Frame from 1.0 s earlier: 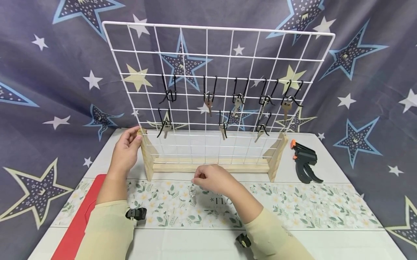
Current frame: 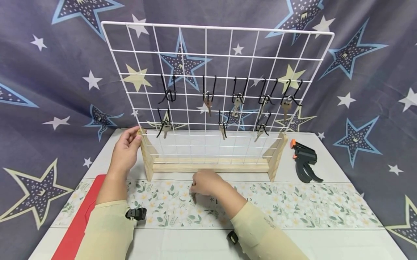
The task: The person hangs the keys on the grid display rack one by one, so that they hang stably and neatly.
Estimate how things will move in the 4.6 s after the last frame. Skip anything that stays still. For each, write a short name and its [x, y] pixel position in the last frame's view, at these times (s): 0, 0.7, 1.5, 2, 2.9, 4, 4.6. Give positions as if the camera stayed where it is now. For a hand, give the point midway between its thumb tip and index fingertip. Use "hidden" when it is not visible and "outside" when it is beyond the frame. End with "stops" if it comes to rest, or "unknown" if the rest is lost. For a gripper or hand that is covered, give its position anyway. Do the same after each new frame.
silver keys on a ring: [194, 194] [193, 193] [192, 188] [187, 179] [180, 158] [172, 131] [165, 120]
right hand: [189, 190] [190, 189] [190, 182] [185, 173] [180, 153] [171, 123] [163, 110]

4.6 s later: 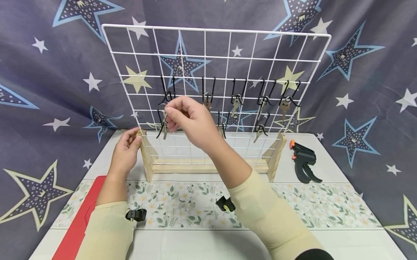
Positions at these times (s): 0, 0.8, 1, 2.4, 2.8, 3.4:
silver keys on a ring: [165, 121] [164, 116] [165, 114] [169, 104] stops
right hand: [163, 111] [162, 105] [163, 103] [168, 98] [168, 105] [170, 135]

